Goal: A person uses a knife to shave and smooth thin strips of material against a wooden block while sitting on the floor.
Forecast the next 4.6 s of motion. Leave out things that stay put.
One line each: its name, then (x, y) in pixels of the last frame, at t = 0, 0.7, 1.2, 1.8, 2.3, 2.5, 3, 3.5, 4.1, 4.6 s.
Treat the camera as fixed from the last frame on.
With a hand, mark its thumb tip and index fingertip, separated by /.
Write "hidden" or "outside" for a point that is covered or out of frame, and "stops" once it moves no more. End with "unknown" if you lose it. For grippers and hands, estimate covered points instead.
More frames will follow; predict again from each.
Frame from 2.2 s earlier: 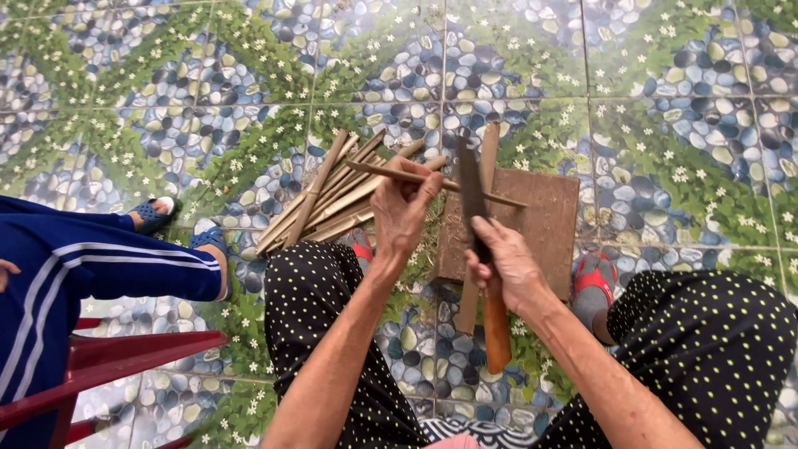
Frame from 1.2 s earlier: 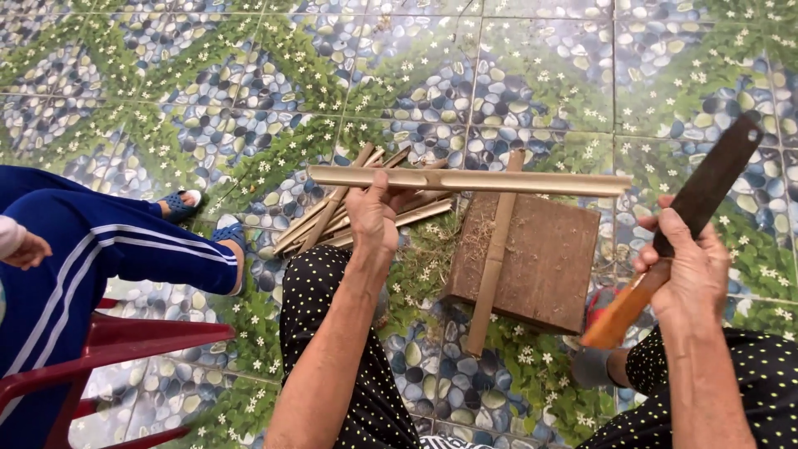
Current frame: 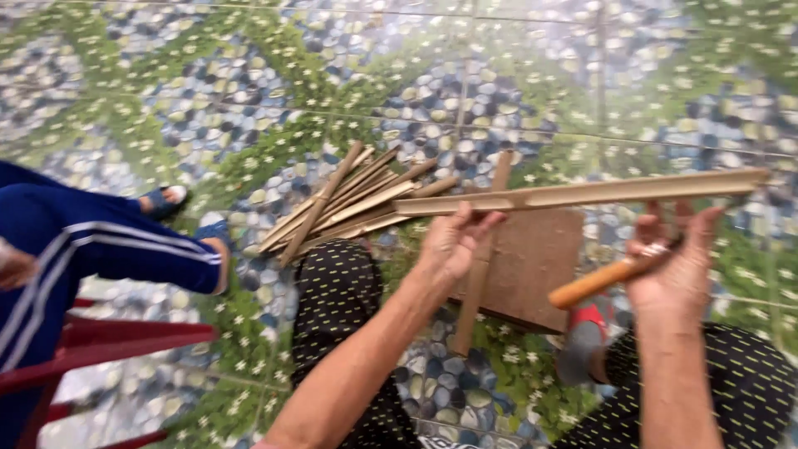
knife with dark blade and orange wooden handle: (655, 253) (598, 237) (592, 216) (525, 242) (516, 289) (507, 289) (496, 291) (507, 292) (522, 287) (507, 277)
split bamboo strip with pale hollow side: (582, 193) (629, 230) (644, 208) (477, 202) (442, 192) (436, 191) (439, 197) (435, 198) (450, 209) (453, 207)
left hand: (473, 204)/(476, 207) (501, 217)/(508, 222) (539, 232)/(532, 209) (501, 216)/(496, 196) (451, 186)/(439, 173) (445, 185)/(434, 180) (440, 186)/(427, 181) (441, 187)/(431, 187) (451, 213)/(448, 203) (452, 210)/(445, 201)
right hand: (715, 210)/(684, 203) (609, 206)/(621, 196) (569, 206)/(591, 180) (490, 240)/(517, 190) (516, 260)/(510, 258) (507, 256)/(502, 261) (489, 248)/(488, 262) (508, 257)/(504, 264) (522, 253)/(515, 260) (503, 239)/(502, 249)

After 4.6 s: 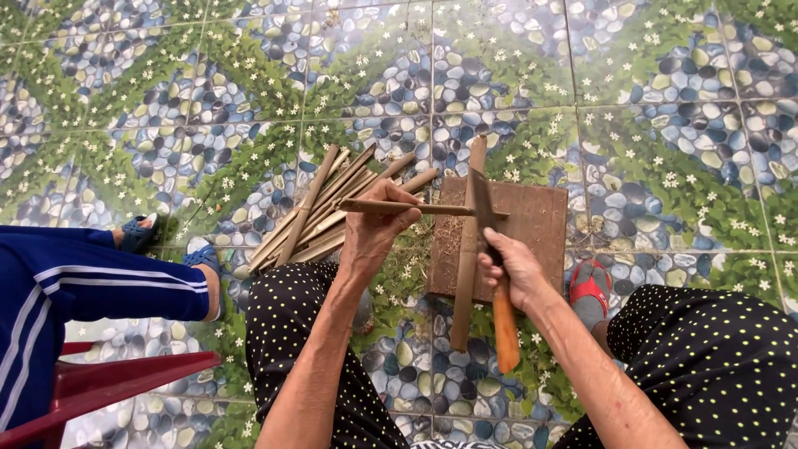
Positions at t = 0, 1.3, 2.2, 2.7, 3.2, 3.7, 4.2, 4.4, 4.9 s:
knife with dark blade and orange wooden handle: (495, 268) (487, 267) (494, 260) (504, 253) (511, 273) (484, 275) (509, 280) (507, 283) (502, 283)
split bamboo strip with pale hollow side: (423, 208) (413, 206) (425, 212) (416, 205) (408, 201) (408, 202) (413, 212) (412, 220) (437, 230)
left hand: (422, 212)/(414, 203) (418, 201)/(409, 196) (432, 205)/(422, 199) (421, 197)/(414, 192) (405, 191)/(400, 189) (406, 193)/(403, 190) (420, 210)/(410, 200) (409, 214)/(397, 199) (428, 227)/(417, 214)
right hand: (486, 230)/(487, 240) (477, 234)/(478, 239) (482, 247)/(481, 246) (487, 234)/(487, 225) (509, 241)/(502, 249) (470, 235)/(473, 249) (499, 247)/(501, 254) stops

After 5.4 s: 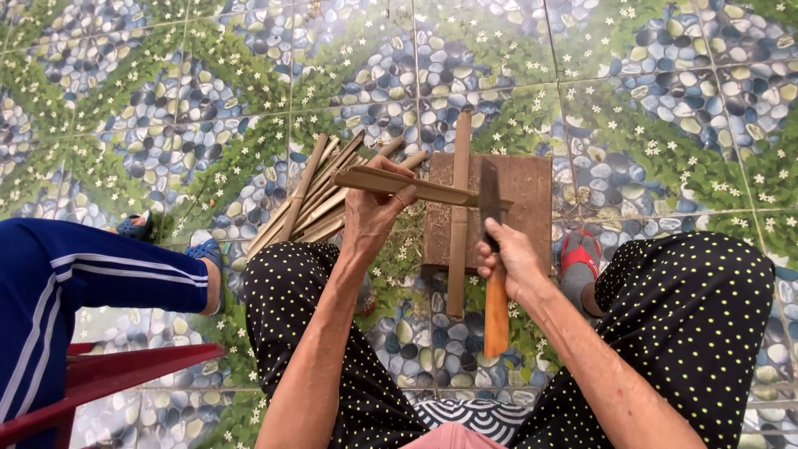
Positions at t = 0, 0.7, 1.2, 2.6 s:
knife with dark blade and orange wooden handle: (494, 257) (486, 250) (475, 246) (486, 236)
left hand: (417, 185)/(410, 174) (411, 177)/(399, 168) (406, 179)/(393, 171) (415, 176)/(404, 164)
right hand: (488, 222)/(488, 232) (483, 213)/(484, 227) (466, 210)/(467, 225) (473, 220)/(470, 225)

